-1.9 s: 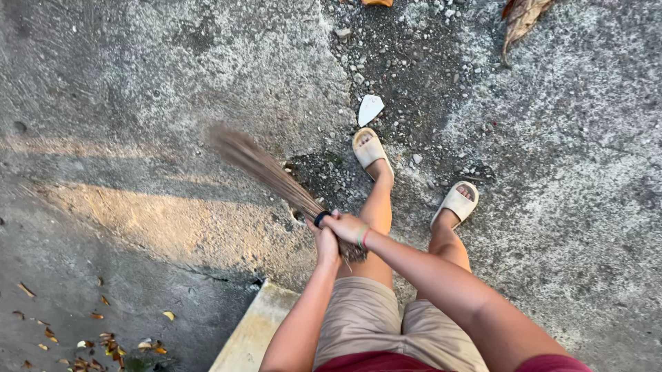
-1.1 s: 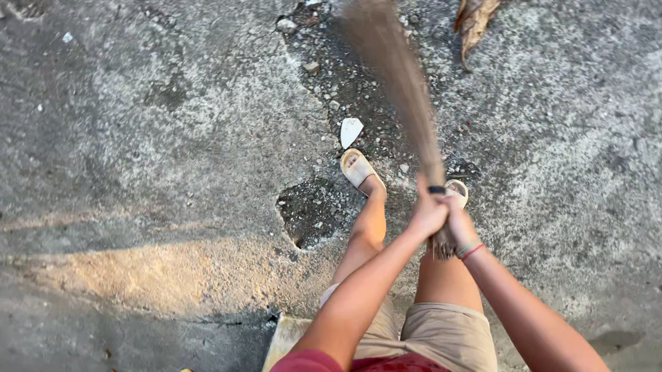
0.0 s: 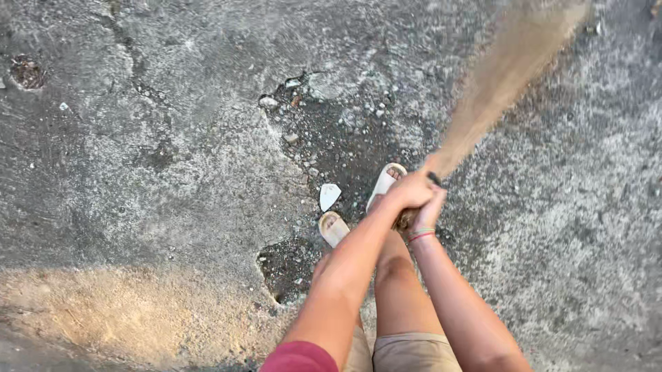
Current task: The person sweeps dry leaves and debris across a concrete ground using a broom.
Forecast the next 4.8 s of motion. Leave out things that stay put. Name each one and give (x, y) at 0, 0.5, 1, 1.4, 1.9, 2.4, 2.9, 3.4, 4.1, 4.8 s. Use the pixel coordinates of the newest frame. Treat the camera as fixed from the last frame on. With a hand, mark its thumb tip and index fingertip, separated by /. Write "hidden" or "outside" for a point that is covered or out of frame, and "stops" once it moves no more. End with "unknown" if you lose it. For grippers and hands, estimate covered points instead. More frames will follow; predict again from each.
stick broom: (484, 109) (153, 146) (267, 19) (17, 54) outside outside outside outside outside outside
left hand: (432, 194)/(428, 155) (248, 220)/(219, 220) (246, 122)/(244, 86) (119, 129)/(93, 126) outside outside outside outside outside outside
right hand: (438, 186)/(421, 178) (244, 232)/(250, 238) (250, 117)/(240, 115) (114, 136)/(128, 149) outside outside outside outside outside outside

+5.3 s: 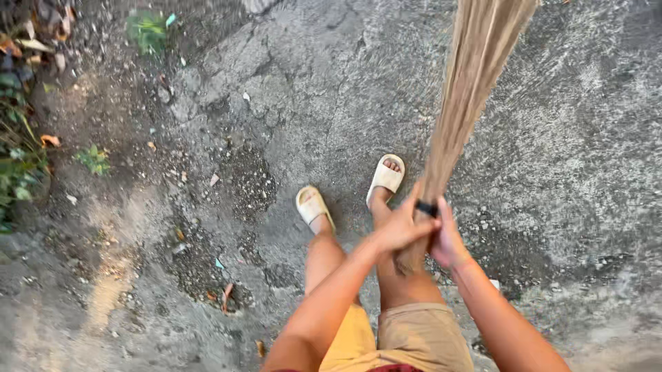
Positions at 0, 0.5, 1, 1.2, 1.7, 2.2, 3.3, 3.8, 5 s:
stick broom: (462, 109) (477, 252) outside (478, 48) outside (549, 160) outside outside outside
left hand: (435, 229)/(420, 181) (363, 148)/(366, 136) (365, 62)/(363, 53) (416, 109)/(414, 78) (438, 5)/(429, 16) (479, 195)/(457, 194) (569, 37)/(561, 49) (654, 94)/(632, 102) outside
right hand: (437, 205)/(419, 204) (450, 257)/(445, 262) (363, 39)/(355, 44) (401, 155)/(394, 143) (439, 1)/(435, 6) (464, 167)/(454, 163) outside/(590, 2) outside/(654, 50) outside

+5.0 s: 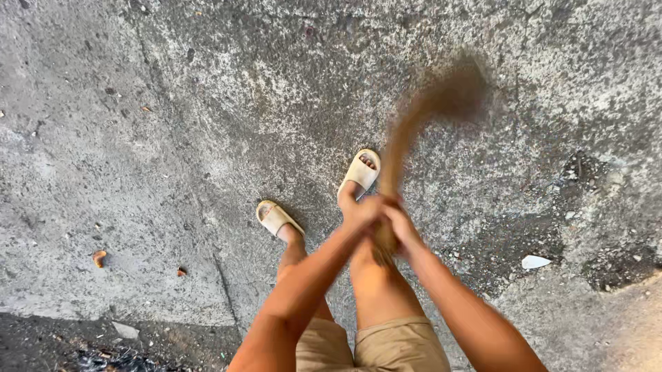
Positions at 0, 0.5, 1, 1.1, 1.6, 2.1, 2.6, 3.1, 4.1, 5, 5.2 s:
stick broom: (405, 139) (487, 137) (312, 6) outside (474, 4) outside outside outside outside outside outside
left hand: (368, 193)/(388, 199) (480, 260)/(469, 251) (359, 90)/(368, 94) (376, 83)/(384, 88) (444, 66)/(451, 76) outside/(563, 3) outside outside outside outside outside
right hand: (385, 207)/(377, 204) (455, 277)/(451, 262) (349, 111)/(345, 116) (373, 112)/(366, 108) (430, 67)/(424, 73) (546, 18)/(534, 3) outside outside outside outside outside

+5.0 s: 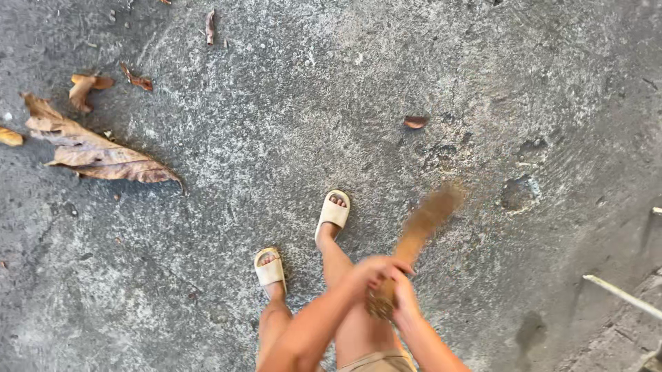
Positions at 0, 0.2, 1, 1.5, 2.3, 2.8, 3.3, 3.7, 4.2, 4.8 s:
stick broom: (414, 238) (291, 150) (272, 77) (297, 121) (170, 280) (110, 17) (180, 201) outside (141, 269) outside
left hand: (407, 268)/(404, 275) (328, 195)/(332, 201) (302, 129)/(309, 135) (284, 195)/(295, 200) (218, 254)/(230, 246) (193, 54)/(185, 59) (255, 126)/(235, 158) (174, 39)/(134, 23) (160, 210)/(174, 227) (34, 195)/(19, 223)
right hand: (385, 273)/(379, 274) (320, 218)/(316, 215) (290, 145)/(288, 143) (257, 205)/(253, 211) (216, 264)/(248, 281) (191, 61)/(198, 74) (245, 142)/(252, 152) (173, 45)/(178, 57) (164, 233)/(182, 237) (82, 192)/(102, 200)

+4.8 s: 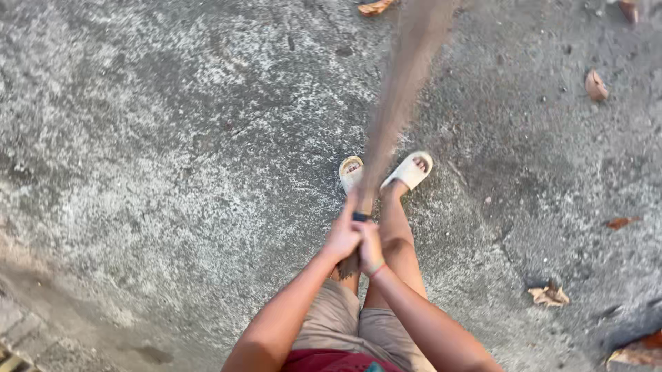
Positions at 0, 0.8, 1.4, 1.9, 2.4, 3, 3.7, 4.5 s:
stick broom: (393, 119) (611, 77) (419, 0) outside outside outside outside outside
left hand: (370, 226)/(352, 187) (478, 147)/(498, 102) (403, 95)/(393, 65) (281, 35)/(253, 13) outside outside outside outside
right hand: (362, 221)/(352, 219) (478, 144)/(460, 134) (397, 79)/(381, 78) (272, 49)/(267, 64) outside outside outside outside

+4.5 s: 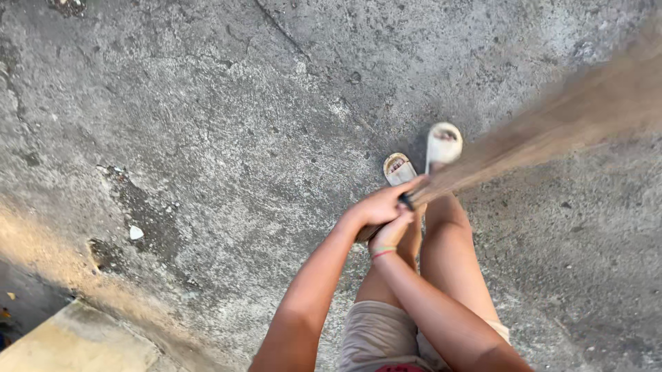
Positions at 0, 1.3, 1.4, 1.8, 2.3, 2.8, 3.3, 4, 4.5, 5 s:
stick broom: (512, 145) (283, 1) (315, 6) outside outside outside outside outside outside outside
left hand: (410, 211)/(420, 174) (340, 70)/(307, 61) (358, 64)/(328, 56) (518, 64)/(548, 23) outside outside outside (659, 53)/(642, 31) outside outside
right hand: (408, 208)/(396, 200) (328, 79)/(327, 94) (348, 64)/(337, 77) (530, 54)/(508, 42) outside/(387, 1) outside outside (647, 54)/(623, 48) outside outside

